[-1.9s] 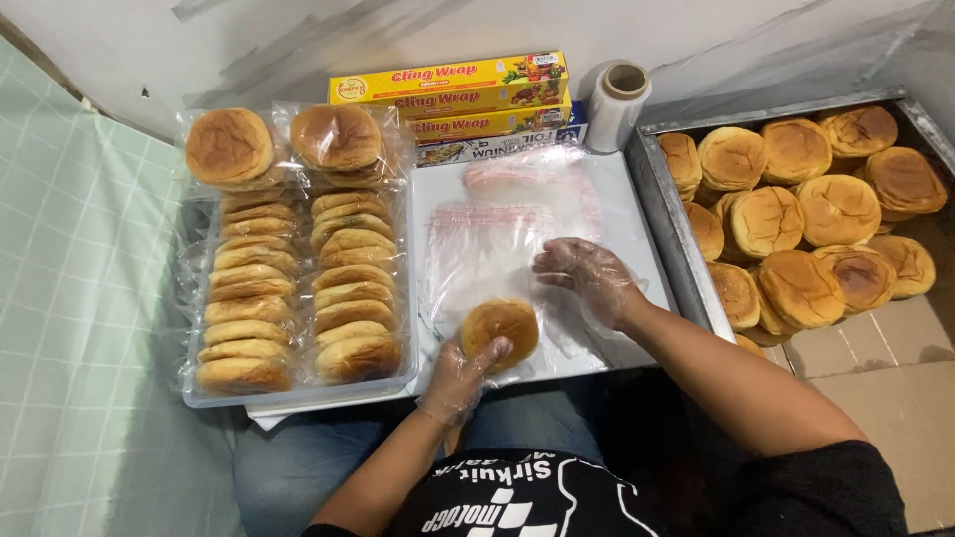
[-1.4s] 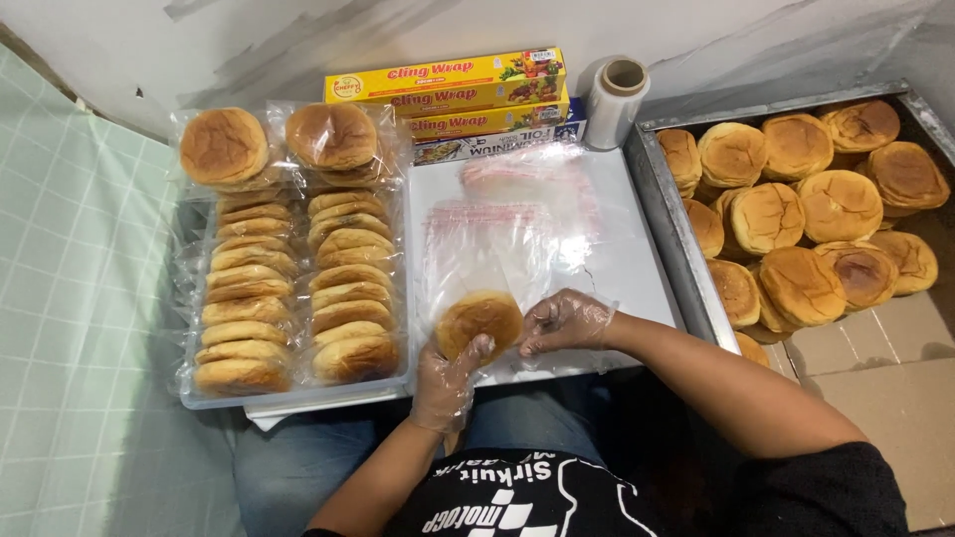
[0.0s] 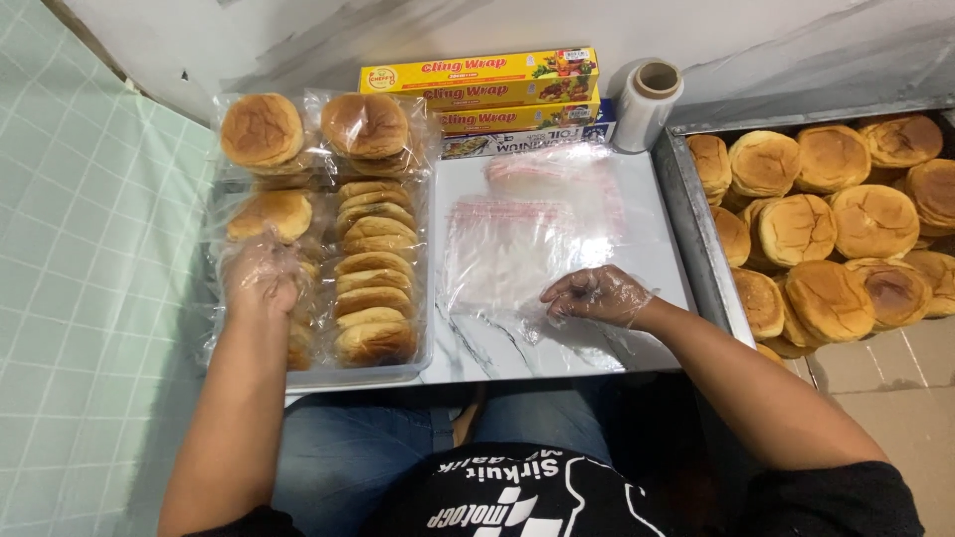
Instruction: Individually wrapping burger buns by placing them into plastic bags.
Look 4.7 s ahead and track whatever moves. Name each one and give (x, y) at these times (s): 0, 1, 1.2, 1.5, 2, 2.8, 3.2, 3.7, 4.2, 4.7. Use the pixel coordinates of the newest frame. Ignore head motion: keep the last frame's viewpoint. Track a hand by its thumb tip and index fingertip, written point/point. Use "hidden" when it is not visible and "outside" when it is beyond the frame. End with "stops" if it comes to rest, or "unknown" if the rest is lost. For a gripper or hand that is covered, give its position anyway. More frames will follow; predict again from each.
left hand: (271, 227)/(275, 230) (317, 258)/(279, 243) (318, 261)/(282, 241) (335, 265)/(292, 232) (526, 333)/(524, 299) (514, 312)/(512, 292) (508, 309)/(513, 295) (494, 301)/(503, 290) (506, 316)/(506, 316) (505, 303)/(503, 299)
right hand: (555, 310)/(545, 296) (555, 302)/(547, 289) (554, 302)/(547, 288) (560, 279)/(556, 270) (540, 326)/(532, 301) (551, 294)/(543, 283) (542, 288)/(538, 276) (553, 278)/(544, 270) (557, 275)/(554, 263) (547, 295)/(542, 284)

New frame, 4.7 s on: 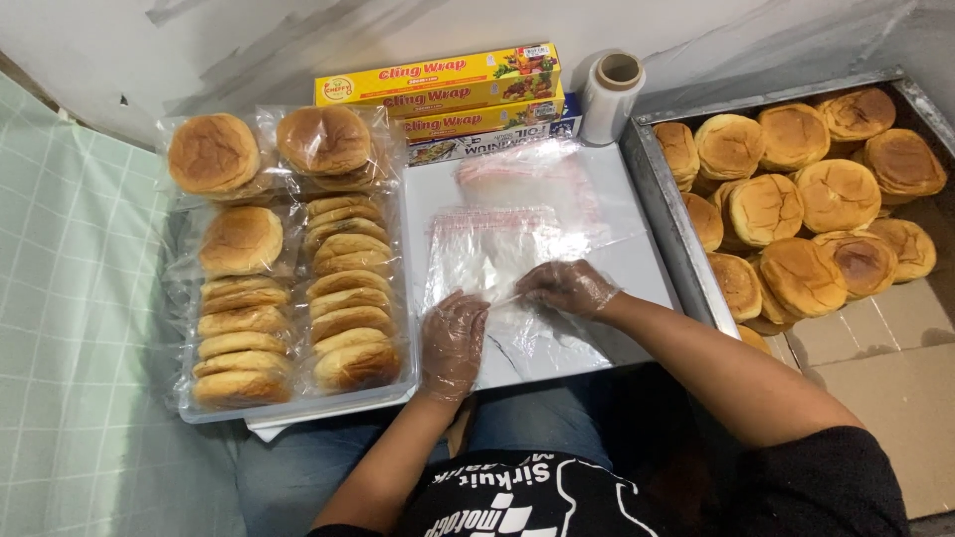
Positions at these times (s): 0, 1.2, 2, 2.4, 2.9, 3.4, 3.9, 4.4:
empty clear plastic bag: (540, 328) (528, 343) (543, 338) (551, 352) (530, 360) (517, 389) (530, 404) (541, 330)
left hand: (485, 313)/(482, 309) (465, 319)/(460, 285) (498, 329)/(492, 321) (494, 329)/(502, 317) (485, 317)/(488, 318) (479, 315)/(481, 321) (498, 325)/(493, 335) (442, 345)/(467, 281)
right hand: (528, 299)/(521, 287) (522, 380)/(497, 336) (544, 278)/(540, 270) (533, 304)/(529, 292) (514, 341)/(506, 308) (512, 364)/(511, 352) (530, 395)/(511, 388) (528, 288)/(521, 273)

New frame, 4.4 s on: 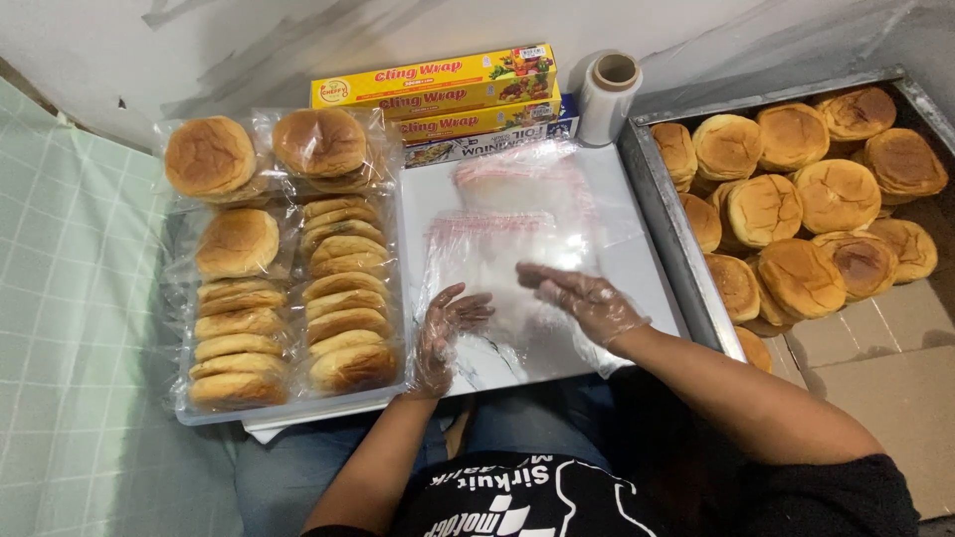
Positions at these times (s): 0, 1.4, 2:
empty clear plastic bag: (534, 331) (535, 380) (551, 412)
left hand: (437, 346)/(463, 282) (500, 346)/(511, 315) (507, 356)/(513, 339)
right hand: (523, 289)/(517, 274) (522, 394)/(513, 387) (511, 385)/(514, 377)

